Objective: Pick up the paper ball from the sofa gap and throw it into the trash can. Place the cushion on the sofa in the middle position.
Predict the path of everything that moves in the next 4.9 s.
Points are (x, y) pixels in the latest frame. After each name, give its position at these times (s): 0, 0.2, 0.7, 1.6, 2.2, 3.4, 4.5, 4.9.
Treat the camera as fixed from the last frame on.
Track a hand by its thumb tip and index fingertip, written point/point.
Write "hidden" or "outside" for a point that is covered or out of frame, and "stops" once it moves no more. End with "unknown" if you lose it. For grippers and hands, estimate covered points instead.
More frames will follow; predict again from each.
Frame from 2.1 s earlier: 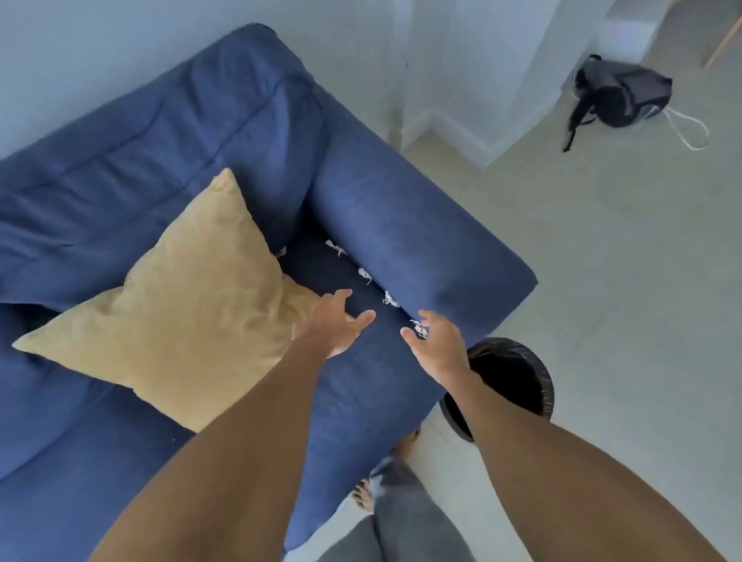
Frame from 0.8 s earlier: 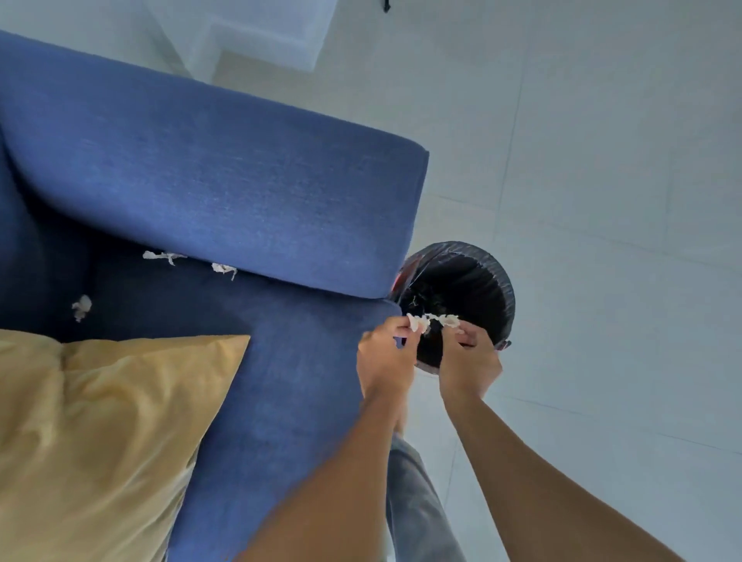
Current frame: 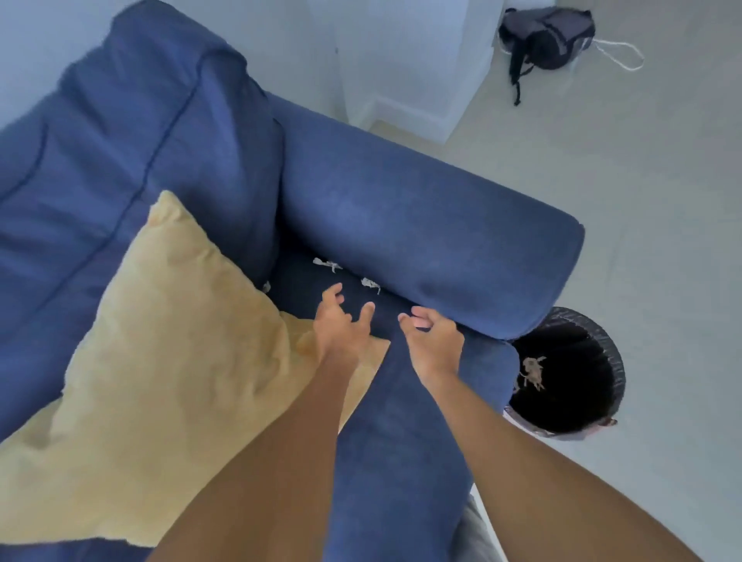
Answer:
yellow cushion: (174, 388) (174, 388) (174, 388) (174, 388) (174, 388) (271, 358) outside outside
white paper ball: (370, 284) (370, 284) (368, 283) (597, 375) hidden hidden hidden hidden
white paper ball: (327, 264) (327, 264) (332, 267) (563, 359) hidden hidden hidden hidden
left hand: (371, 304)/(343, 288) (329, 288)/(299, 277) (339, 268)/(328, 264) (579, 370)/(560, 352) (465, 335)/(458, 337) outside/(118, 527) outside outside
right hand: (404, 313)/(411, 310) (369, 295)/(384, 293) (363, 277)/(373, 290) (598, 375)/(614, 374) (491, 332)/(479, 338) (205, 342)/(228, 351) outside (103, 514)/(143, 525)

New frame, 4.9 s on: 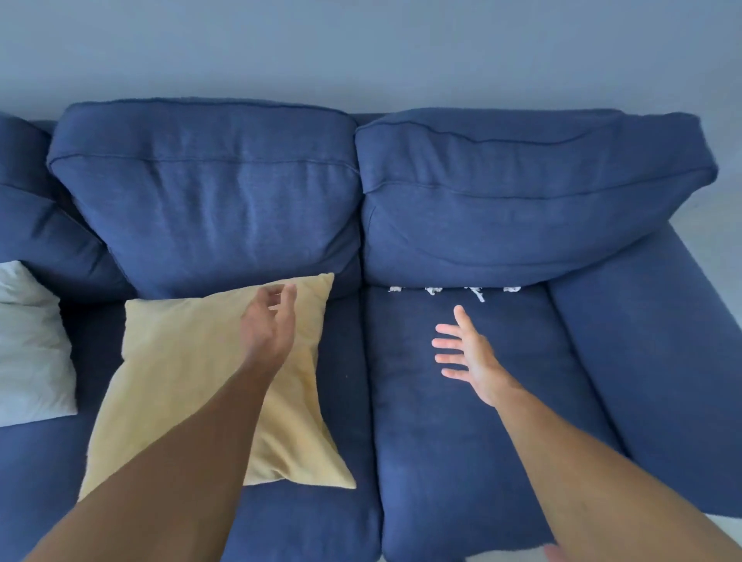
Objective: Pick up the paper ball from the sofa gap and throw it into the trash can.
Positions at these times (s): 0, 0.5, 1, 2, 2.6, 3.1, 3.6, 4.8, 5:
white paper ball: (477, 293) (477, 293) (470, 290) outside hidden hidden hidden hidden hidden
white paper ball: (432, 291) (432, 291) (432, 291) (432, 291) (432, 291) (432, 291) (434, 291) outside outside
white paper ball: (394, 289) (394, 289) (394, 289) (394, 289) (394, 289) (394, 289) (395, 290) (706, 544) outside
left hand: (287, 284)/(288, 292) (499, 314)/(477, 303) (481, 287)/(474, 295) outside/(695, 555) (587, 435)/(565, 410) (416, 310)/(392, 303) (407, 284)/(394, 290) (723, 554)/(710, 544) outside
right hand: (457, 308)/(435, 330) (528, 307)/(535, 304) (504, 289)/(507, 296) outside (635, 467)/(639, 464) (457, 310)/(466, 306) (427, 285)/(435, 288) outside outside

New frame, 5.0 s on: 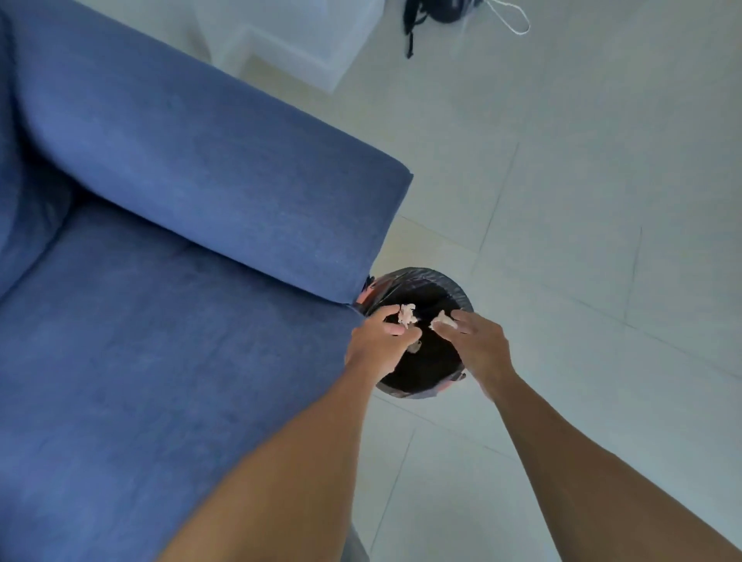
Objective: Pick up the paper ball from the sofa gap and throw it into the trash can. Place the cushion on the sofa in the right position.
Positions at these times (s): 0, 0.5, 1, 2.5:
yellow cushion: outside outside outside (18, 377)
left hand: (423, 327)/(405, 307) (249, 342)/(266, 352) outside unknown
right hand: (434, 322)/(447, 315) (313, 328)/(311, 339) outside unknown

